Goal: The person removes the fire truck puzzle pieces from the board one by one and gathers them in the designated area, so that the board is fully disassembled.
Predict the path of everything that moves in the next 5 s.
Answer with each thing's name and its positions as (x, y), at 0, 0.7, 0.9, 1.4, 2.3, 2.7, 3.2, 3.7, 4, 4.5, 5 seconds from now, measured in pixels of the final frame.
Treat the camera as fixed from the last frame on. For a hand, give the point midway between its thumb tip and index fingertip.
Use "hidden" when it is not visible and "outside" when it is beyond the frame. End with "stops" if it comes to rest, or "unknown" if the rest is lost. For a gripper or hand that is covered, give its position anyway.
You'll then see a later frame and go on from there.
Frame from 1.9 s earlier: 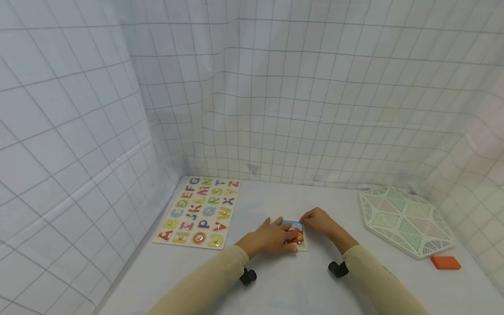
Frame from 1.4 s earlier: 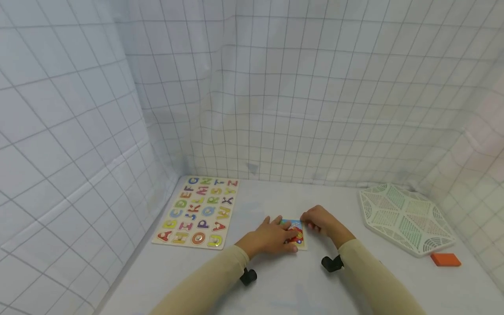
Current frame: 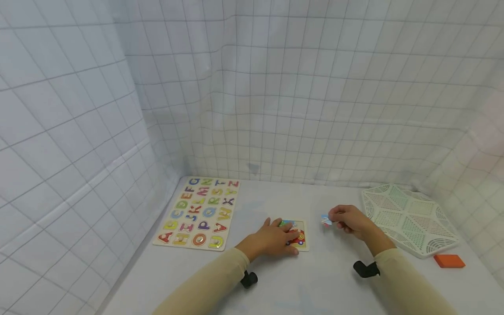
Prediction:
blue sky corner puzzle piece: (326, 220) (353, 230) stops
blue and green edge puzzle piece: (292, 224) (292, 224) (292, 224) (292, 224) (290, 225) (290, 224) (291, 221) (337, 225) stops
right hand: (320, 216) (347, 227) (346, 226) (306, 217) (285, 225) (286, 225) (289, 220) (332, 223) (335, 229) (337, 226) (317, 219)

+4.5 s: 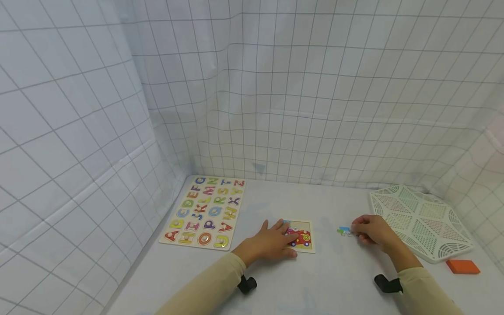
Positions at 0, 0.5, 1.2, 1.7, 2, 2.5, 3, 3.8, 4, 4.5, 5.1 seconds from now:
green and blue corner puzzle piece: (287, 223) (287, 223) (286, 224) (285, 223) (286, 222) (299, 216) (328, 227) stops
right hand: (344, 227) (324, 220) (282, 224) (281, 226) (281, 225) (294, 218) (324, 229) (310, 221) (298, 229) (299, 232) (304, 227)

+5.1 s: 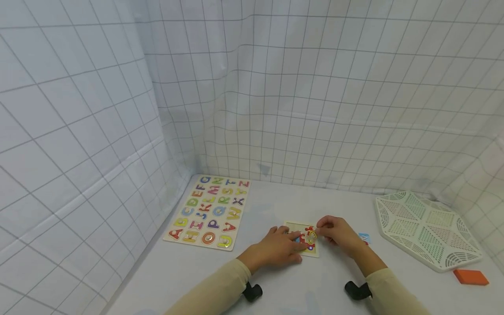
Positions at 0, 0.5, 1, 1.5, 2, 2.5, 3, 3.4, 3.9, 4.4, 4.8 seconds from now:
red and yellow hose puzzle piece: (311, 234) (358, 239) (369, 254) stops
red and blue center puzzle piece: (301, 239) (301, 239) (301, 239) (301, 239) (301, 239) (300, 239) (300, 238) (300, 238) (334, 233) (353, 251) (353, 252)
right hand: (309, 230) (353, 236) (363, 250) (357, 239) (311, 224) (294, 233) (294, 232) (294, 230) (326, 228) (345, 245) (343, 239)

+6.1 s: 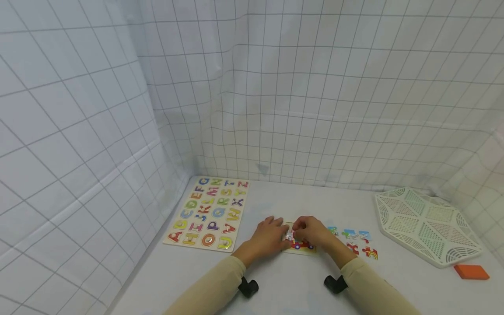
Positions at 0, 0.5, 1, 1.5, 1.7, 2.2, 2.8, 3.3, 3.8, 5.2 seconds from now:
pink and white puzzle piece: (291, 234) (292, 235) (334, 228) (337, 245) stops
rear wheel corner puzzle piece: (311, 248) (311, 248) (311, 248) (311, 248) (311, 248) (311, 248) (311, 247) (311, 246) (322, 242) (374, 267)
left hand: (281, 235) (281, 235) (281, 236) (281, 237) (281, 237) (284, 236) (293, 251) (293, 255) stops
right hand: (286, 233) (288, 231) (327, 223) (330, 240) (330, 241) (323, 229) (302, 243) (303, 242) (315, 236) (342, 242)

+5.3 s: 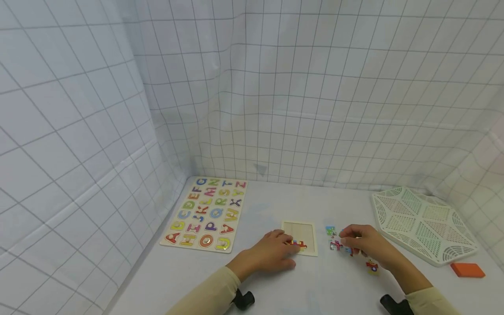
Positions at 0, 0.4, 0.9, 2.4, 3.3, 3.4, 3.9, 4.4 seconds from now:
front wheel edge puzzle piece: (301, 245) (301, 245) (297, 246) (329, 238) (354, 262) stops
left hand: (288, 257) (280, 257) (279, 257) (279, 258) (280, 259) (280, 259) (279, 255) (279, 236)
right hand: (331, 239) (302, 236) (293, 241) (322, 233) (346, 255) (343, 252) (308, 239) (286, 241)

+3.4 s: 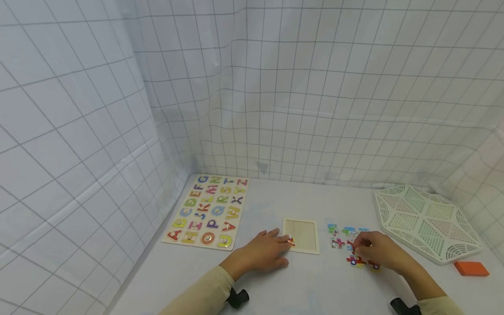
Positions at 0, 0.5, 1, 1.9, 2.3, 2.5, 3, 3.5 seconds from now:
red and white corner puzzle piece: (291, 242) (291, 242) (291, 241) (290, 240) (307, 235) (326, 236) (336, 255) (336, 258)
left hand: (281, 257) (281, 253) (281, 234) (284, 237) (284, 237) unknown
right hand: (345, 250) (310, 237) (288, 239) (286, 239) (302, 230) (320, 232) (331, 249) (329, 252)

